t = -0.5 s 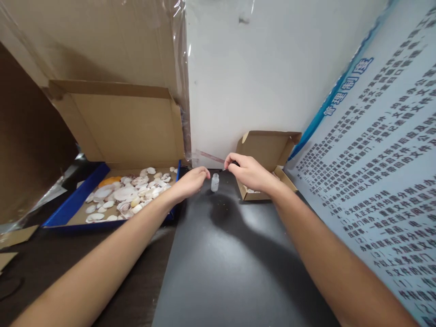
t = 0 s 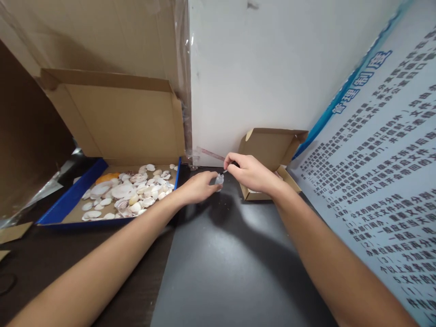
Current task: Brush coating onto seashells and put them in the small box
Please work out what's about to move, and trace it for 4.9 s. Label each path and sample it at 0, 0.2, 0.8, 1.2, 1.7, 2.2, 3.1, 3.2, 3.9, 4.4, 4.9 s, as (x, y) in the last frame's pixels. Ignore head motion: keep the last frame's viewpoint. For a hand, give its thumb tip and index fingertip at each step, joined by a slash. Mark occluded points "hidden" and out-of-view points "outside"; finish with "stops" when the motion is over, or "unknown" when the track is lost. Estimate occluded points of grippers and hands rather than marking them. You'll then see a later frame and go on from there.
small clear bottle: (219, 181) (221, 181) (224, 176) (222, 176) (221, 172) (220, 170) (218, 171) (219, 171) (219, 175) (210, 177) (209, 177)
applicator brush with black cap: (230, 167) (231, 168) (235, 163) (234, 162) (233, 162) (232, 163) (233, 161) (234, 161) (244, 160) (243, 164) (246, 163)
left hand: (222, 185)/(218, 185) (225, 185)/(220, 185) (230, 180)/(217, 182) (230, 180)/(218, 182) (228, 177)/(216, 178) (227, 175)/(215, 175) (228, 174)/(214, 176) (228, 175)/(216, 176) (225, 181)/(215, 182) (213, 181)/(209, 182) (212, 183)/(206, 178)
right hand: (231, 167)/(227, 171) (232, 167)/(229, 172) (235, 159)/(236, 163) (231, 158)/(234, 163) (231, 155)/(237, 165) (232, 158)/(236, 166) (224, 161)/(236, 167) (225, 160)/(238, 168) (246, 151)/(259, 162) (249, 161)/(241, 166) (250, 159)/(242, 164)

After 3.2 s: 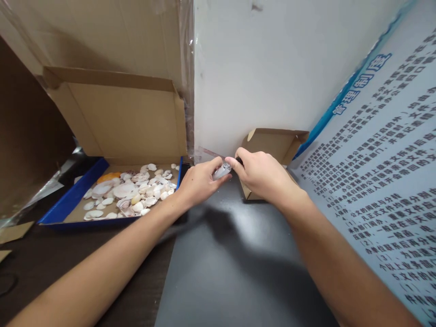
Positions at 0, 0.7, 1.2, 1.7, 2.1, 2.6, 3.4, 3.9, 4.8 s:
small clear bottle: (222, 171) (221, 175) (212, 176) stops
applicator brush with black cap: (237, 161) (247, 159) (246, 164) (249, 162) (245, 149) (227, 205) (221, 192) hidden hidden
small white seashell: hidden hidden hidden hidden (214, 204) (209, 215) (204, 214) hidden hidden
left hand: (230, 175)/(219, 176) (227, 181)/(217, 182) (215, 180)/(211, 181) (214, 182)/(208, 178) (219, 211)/(218, 203) (216, 216)/(210, 220) (211, 214)/(203, 224) (265, 194)/(269, 198) (273, 180)/(282, 183)
right hand: (228, 159)/(240, 168) (249, 150)/(262, 162) (252, 161)/(244, 165) (253, 159)/(245, 163) (250, 144)/(245, 153) (231, 200)/(223, 206) (228, 189)/(220, 194) (224, 191)/(217, 193) (223, 198)/(223, 199)

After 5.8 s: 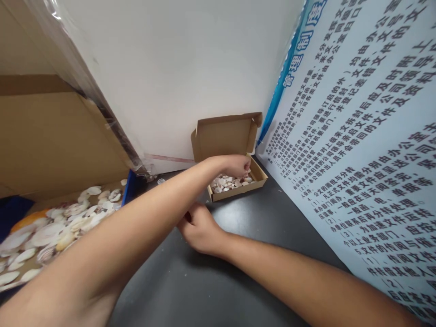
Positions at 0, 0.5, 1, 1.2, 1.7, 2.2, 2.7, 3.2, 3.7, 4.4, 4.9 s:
applicator brush with black cap: hidden (182, 211) (182, 209) (182, 208) (182, 206) (173, 225) (173, 224) (173, 221) (167, 233) (170, 226) (167, 230)
red and white mottled scallop shell: hidden (247, 186) (209, 191) (182, 212) (148, 233) (148, 232) (150, 231) (147, 231) (146, 231) (147, 233) (151, 232)
left hand: (240, 178)/(246, 175) (257, 181)/(251, 188) (215, 196)/(212, 192) (187, 224)/(184, 221) (158, 237)/(152, 238) (156, 234)/(152, 238) (155, 235)/(154, 239) (153, 235)/(150, 241) (152, 234)/(155, 239) (154, 237)/(155, 241) (156, 238)/(157, 242)
right hand: (173, 216)/(163, 216) (172, 215)/(170, 217) (171, 216)/(170, 211) (169, 218)/(171, 217) (187, 209)/(188, 212) (177, 225)/(175, 228) (175, 225)/(174, 225) (176, 225)/(173, 226) (170, 234)/(167, 234) (171, 229)/(169, 230) (170, 231)/(170, 231)

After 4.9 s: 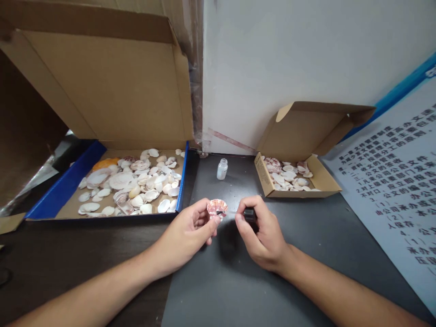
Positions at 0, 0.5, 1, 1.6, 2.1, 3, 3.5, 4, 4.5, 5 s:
applicator brush with black cap: (236, 213) (243, 204) (243, 207) (243, 202) (242, 210) (243, 209) (235, 215) (244, 206) (239, 210) (241, 211)
red and white mottled scallop shell: (217, 209) (217, 209) (218, 209) (219, 209) (221, 210) (221, 211) (223, 215) (223, 216) (223, 217) (221, 220)
left hand: (227, 217)/(221, 220) (227, 215)/(219, 221) (225, 215)/(219, 222) (225, 213)/(222, 220) (225, 215)/(220, 224) (225, 215)/(219, 224) (225, 218)/(220, 228) stops
right hand: (239, 214)/(241, 215) (243, 205)/(244, 208) (244, 206)/(243, 209) (243, 206)/(243, 208) (242, 207)/(243, 209) (242, 211)/(242, 212) (237, 213)/(237, 215) (241, 209)/(241, 212) stops

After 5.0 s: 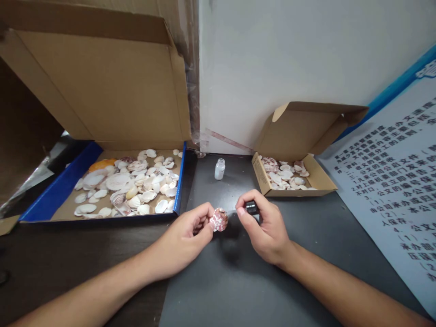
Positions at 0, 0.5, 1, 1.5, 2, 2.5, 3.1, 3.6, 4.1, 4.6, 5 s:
applicator brush with black cap: (238, 210) (236, 218) (234, 212) (237, 207) (234, 214) (236, 209) (235, 213) (238, 208) (239, 210) (237, 211) (241, 205)
left hand: (223, 220)/(218, 231) (221, 222)/(215, 235) (221, 218)/(216, 232) (220, 217)/(216, 231) (217, 215)/(214, 231) (216, 214)/(212, 231) (220, 215)/(215, 229) stops
right hand: (237, 209)/(237, 214) (235, 215)/(236, 219) (233, 211)/(234, 215) (236, 207)/(236, 212) (233, 212)/(235, 216) (235, 206)/(238, 210) (233, 213)/(238, 216) (236, 206)/(242, 213) (236, 207)/(245, 216) (236, 207)/(245, 217) (239, 202)/(247, 211)

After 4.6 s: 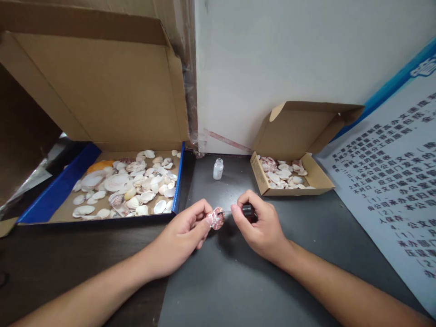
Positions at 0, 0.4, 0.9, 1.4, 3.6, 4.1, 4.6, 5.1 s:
left hand: (219, 215)/(216, 228) (218, 215)/(215, 229) (217, 216)/(211, 226) (217, 215)/(208, 227) (213, 215)/(203, 223) (213, 215)/(203, 223) (215, 209)/(205, 219) (216, 215)/(207, 223)

